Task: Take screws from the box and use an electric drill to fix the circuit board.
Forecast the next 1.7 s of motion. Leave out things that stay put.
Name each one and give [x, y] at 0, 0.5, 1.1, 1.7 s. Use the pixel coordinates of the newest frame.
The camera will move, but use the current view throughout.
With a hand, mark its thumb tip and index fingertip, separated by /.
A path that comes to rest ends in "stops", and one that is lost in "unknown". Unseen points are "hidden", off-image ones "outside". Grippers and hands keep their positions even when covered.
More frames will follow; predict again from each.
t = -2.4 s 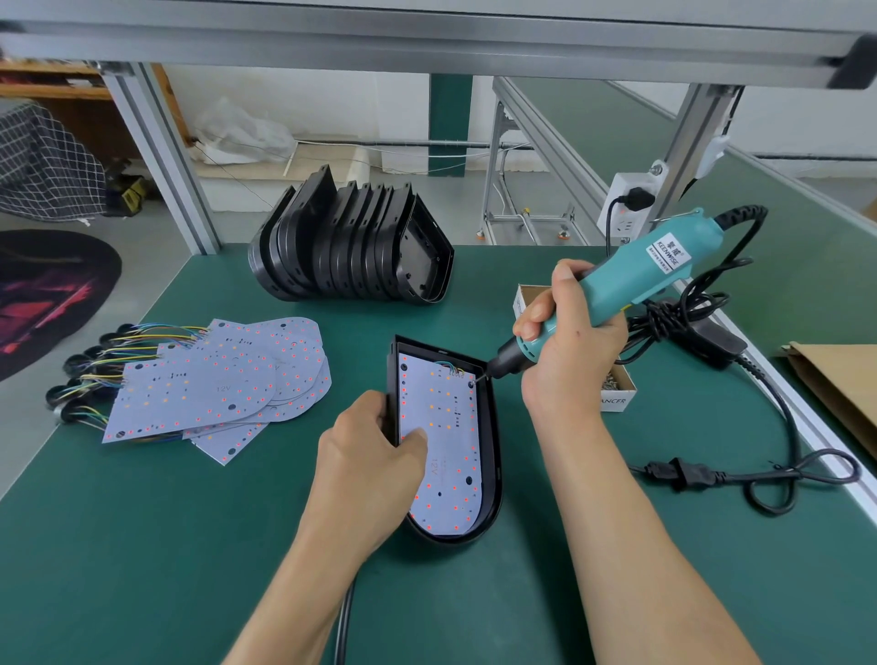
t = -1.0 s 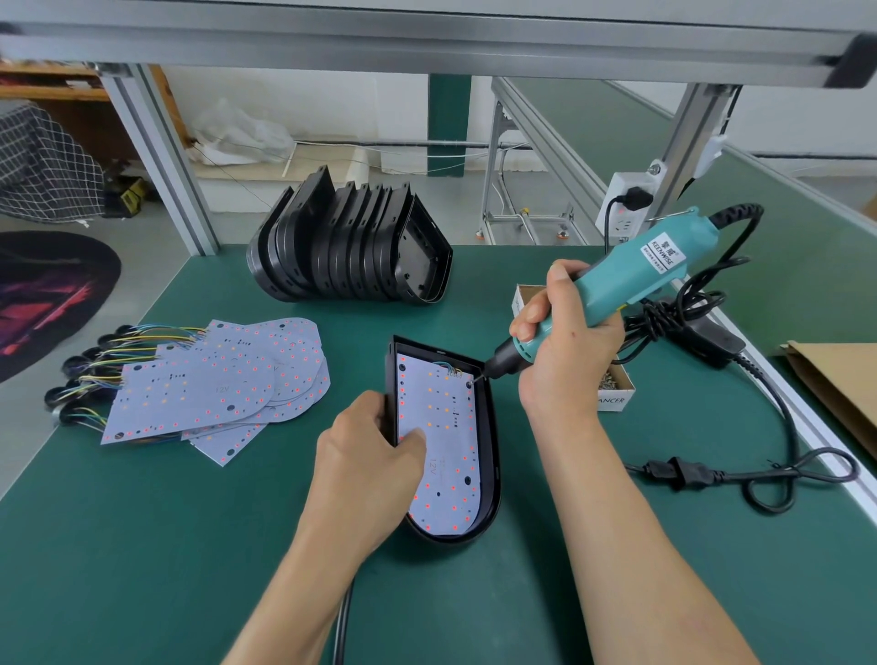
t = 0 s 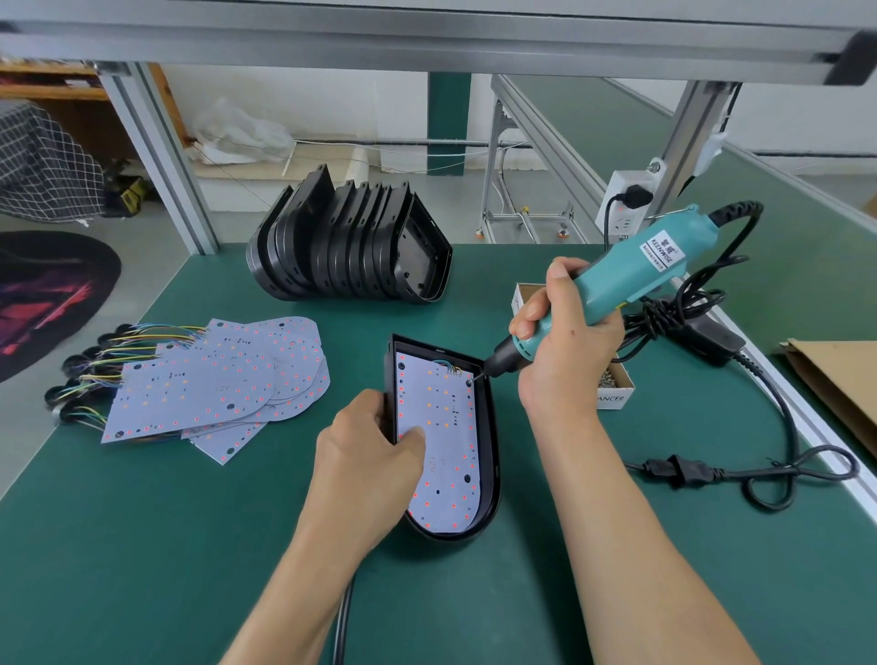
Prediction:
teal electric screwdriver: [615, 281] [615, 281] [614, 280] [685, 299]
right hand: [548, 267]/[551, 276] [547, 266]/[550, 274] [546, 267]/[549, 273] [630, 266]/[637, 277]

